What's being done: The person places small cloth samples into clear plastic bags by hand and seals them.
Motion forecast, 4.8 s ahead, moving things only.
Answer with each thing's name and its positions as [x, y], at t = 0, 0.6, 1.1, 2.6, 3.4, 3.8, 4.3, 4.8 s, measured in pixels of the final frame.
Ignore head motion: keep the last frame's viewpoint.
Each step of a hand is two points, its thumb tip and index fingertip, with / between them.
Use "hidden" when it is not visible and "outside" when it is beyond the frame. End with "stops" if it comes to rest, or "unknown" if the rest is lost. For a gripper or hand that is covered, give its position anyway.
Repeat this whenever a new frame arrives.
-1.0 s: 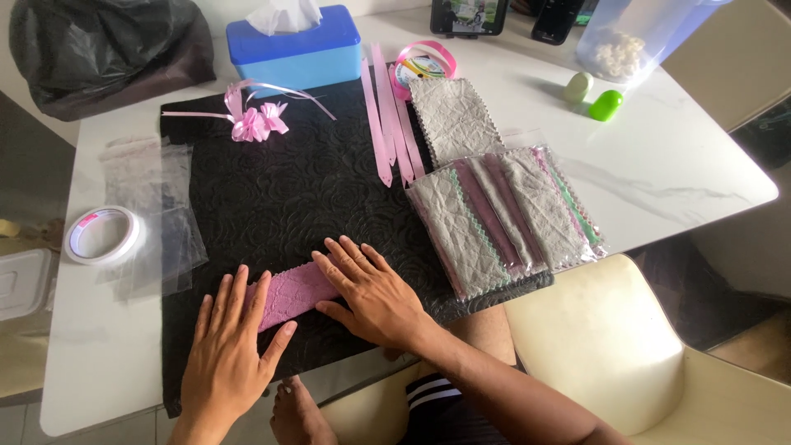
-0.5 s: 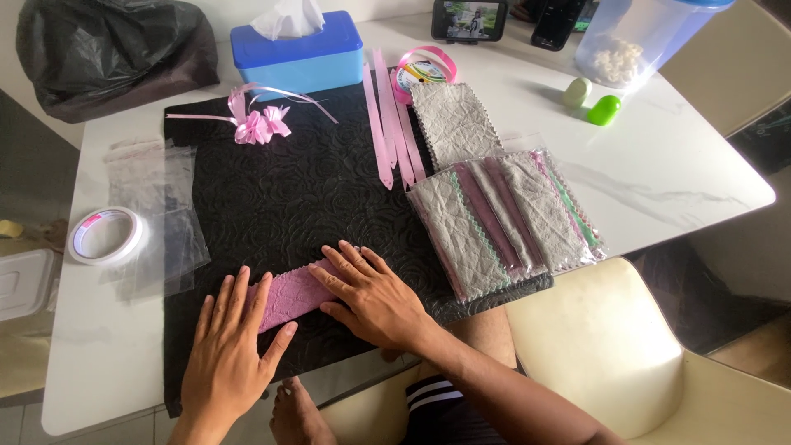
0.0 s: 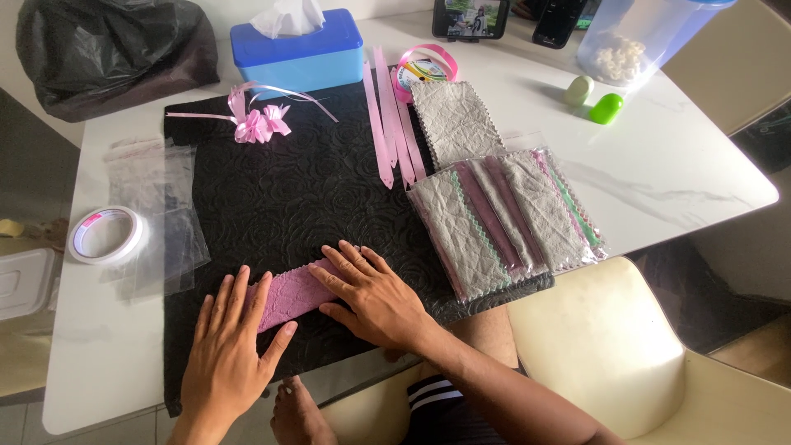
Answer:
pink cloth sample with zigzag edges: [298, 292] [298, 292] [298, 292] [297, 291] [291, 332] [302, 347] [368, 324] [359, 336]
left hand: [291, 329]/[266, 274] [291, 328]/[267, 274] [291, 329]/[266, 275] [290, 330]/[265, 278] [268, 312]/[264, 344] [289, 323]/[296, 316] [160, 277]/[149, 254] [174, 266]/[160, 253]
right hand: [320, 310]/[310, 266] [327, 313]/[310, 277] [325, 316]/[310, 277] [324, 297]/[317, 286] [314, 320]/[294, 295] [291, 340]/[303, 341] [352, 288]/[352, 297] [345, 302]/[359, 317]

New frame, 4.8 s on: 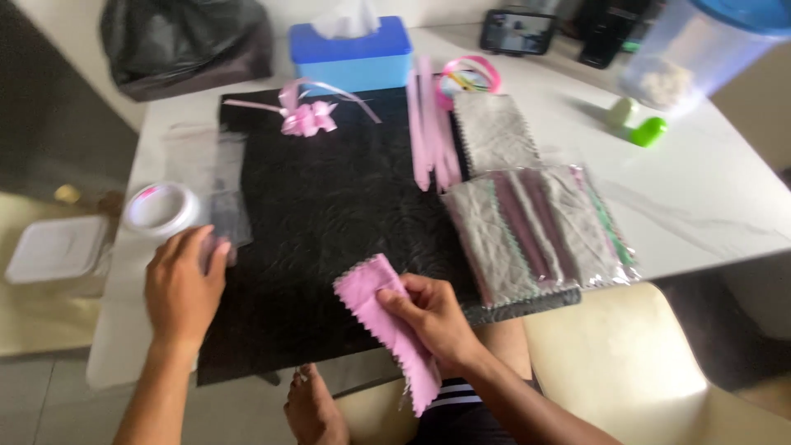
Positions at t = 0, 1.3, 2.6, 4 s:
pink cloth sample with zigzag edges: [391, 328] [389, 327] [399, 360] [396, 318]
clear plastic bag: [225, 198] [232, 182] [315, 265] [336, 255]
left hand: [222, 243]/[211, 230] [222, 195]/[221, 192] [283, 250]/[281, 233] [347, 283]/[360, 277]
right hand: [380, 294]/[392, 309] [381, 300]/[387, 314] [379, 348]/[381, 350] [384, 289]/[401, 311]

